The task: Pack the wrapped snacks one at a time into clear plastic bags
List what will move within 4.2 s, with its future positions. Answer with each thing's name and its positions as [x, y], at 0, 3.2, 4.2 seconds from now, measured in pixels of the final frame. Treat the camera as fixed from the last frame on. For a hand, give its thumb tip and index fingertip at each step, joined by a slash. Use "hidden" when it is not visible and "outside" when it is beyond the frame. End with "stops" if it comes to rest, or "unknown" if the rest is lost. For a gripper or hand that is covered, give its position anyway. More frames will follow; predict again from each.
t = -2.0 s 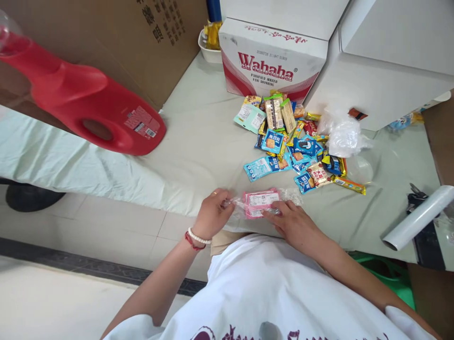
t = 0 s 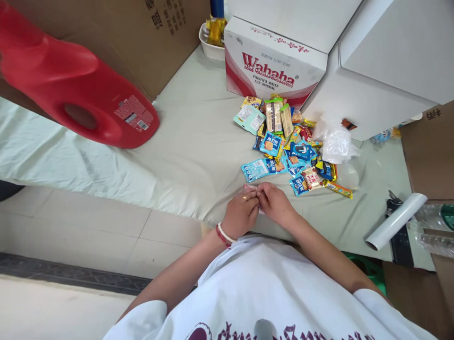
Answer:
pink snack packets in clear plastic: [258, 199] [394, 136] [394, 136]
left hand: [255, 203]/[261, 201] [213, 193]/[218, 191] [282, 185]/[278, 192]

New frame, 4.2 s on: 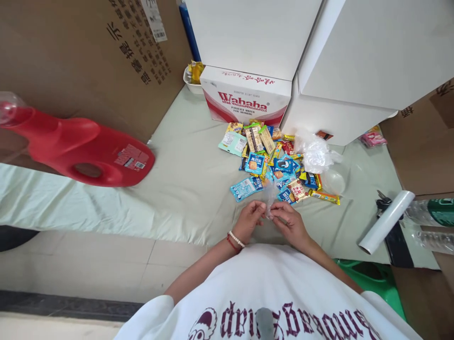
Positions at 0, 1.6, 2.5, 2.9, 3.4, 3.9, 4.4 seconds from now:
clear plastic bag: [270, 196] [272, 209] [260, 221] [258, 220] [260, 216] stops
left hand: [264, 205]/[264, 210] [263, 212]/[264, 215] [256, 212]/[257, 212] [250, 219]/[246, 216] [270, 228]/[265, 226] [269, 222]/[269, 228] [271, 229]/[261, 229]

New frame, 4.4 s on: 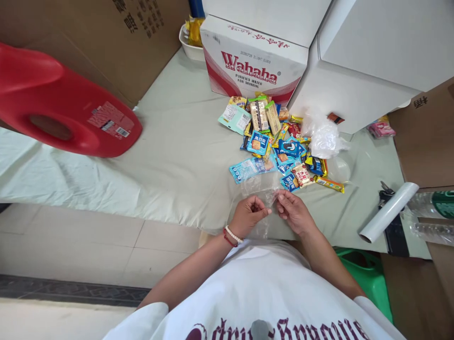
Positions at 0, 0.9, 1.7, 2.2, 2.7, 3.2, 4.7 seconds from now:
clear plastic bag: [260, 198] [259, 213] [260, 211] [268, 210] [267, 212] [264, 214] [256, 202]
left hand: [275, 212]/[263, 212] [272, 194]/[267, 191] [273, 195]/[271, 196] [276, 206]/[271, 211] [274, 201]/[263, 195] [263, 191]/[263, 196] [220, 213]/[229, 198]
right hand: [279, 195]/[276, 195] [269, 213]/[269, 219] [267, 220]/[266, 225] [280, 194]/[278, 198] [280, 193]/[278, 198] [278, 191]/[276, 195] [295, 177]/[297, 176]

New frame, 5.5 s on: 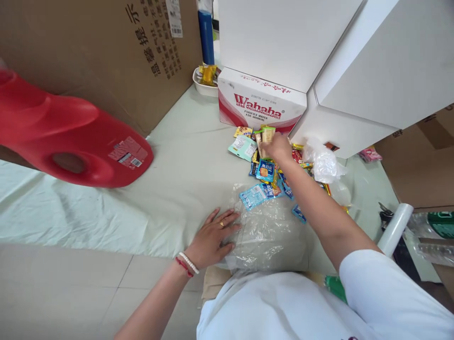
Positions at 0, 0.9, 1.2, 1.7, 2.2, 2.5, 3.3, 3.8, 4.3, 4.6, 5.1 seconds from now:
clear plastic bag: [264, 231] [258, 242] [259, 245] [262, 241] [260, 236] [264, 238] [262, 228] [256, 235] [269, 236] [263, 236] [249, 232]
green-edged cracker packet: [278, 147] [250, 228] [252, 235] [257, 230] [257, 230] [257, 230] [257, 230] [245, 233] [261, 233] [256, 235] [247, 230]
left hand: [231, 245]/[242, 229] [227, 259]/[231, 224] [224, 259]/[229, 228] [206, 271]/[232, 241] [221, 267]/[238, 257] [224, 247]/[229, 248] [230, 216]/[229, 218] [225, 217]/[226, 212] [248, 233]/[256, 231] [254, 240]/[258, 228] [252, 243]/[259, 231]

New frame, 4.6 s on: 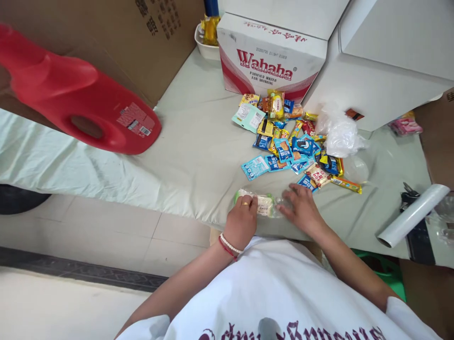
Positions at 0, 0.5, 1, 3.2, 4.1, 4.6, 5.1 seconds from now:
clear plastic bag: [262, 204] [248, 198] [247, 199] [412, 131] stops
green-edged cracker packet: [256, 203] [246, 197] [246, 198] [412, 131] stops
clear plastic bag: hidden hidden hidden [335, 118] [283, 191] [272, 194] [266, 191]
left hand: [253, 207]/[258, 197] [250, 209]/[258, 199] [247, 198]/[241, 190] [238, 201]/[240, 200] [271, 188]/[266, 191] [263, 190]/[257, 193] [245, 181]/[237, 176]
right hand: [283, 203]/[284, 199] [257, 196]/[251, 196] [255, 204]/[251, 198] [342, 94]/[342, 101] [302, 187]/[303, 188] [296, 192]/[284, 187] [295, 188]/[293, 191]

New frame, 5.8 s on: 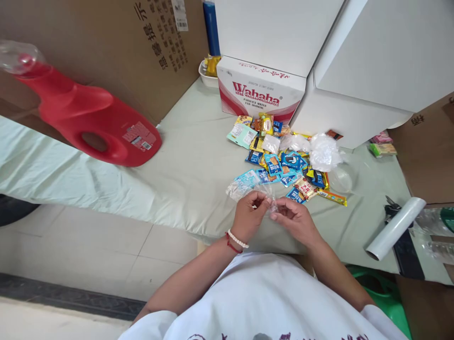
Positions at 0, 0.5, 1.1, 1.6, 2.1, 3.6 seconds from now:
clear plastic bag: [254, 194] [266, 210] [253, 196] [250, 209] [263, 214] [255, 212]
yellow and black snack packet: [258, 144] [258, 144] [258, 144] [258, 144] [258, 144] [262, 130]
left hand: [274, 199]/[270, 205] [237, 207]/[228, 211] [241, 201]/[229, 194] [218, 203]/[212, 193] [240, 212]/[245, 206] [233, 214]/[236, 201]
right hand: [273, 212]/[271, 208] [306, 194]/[306, 200] [289, 185]/[287, 186] [286, 201]/[288, 200] [288, 216]/[290, 216] [259, 138]/[262, 121]

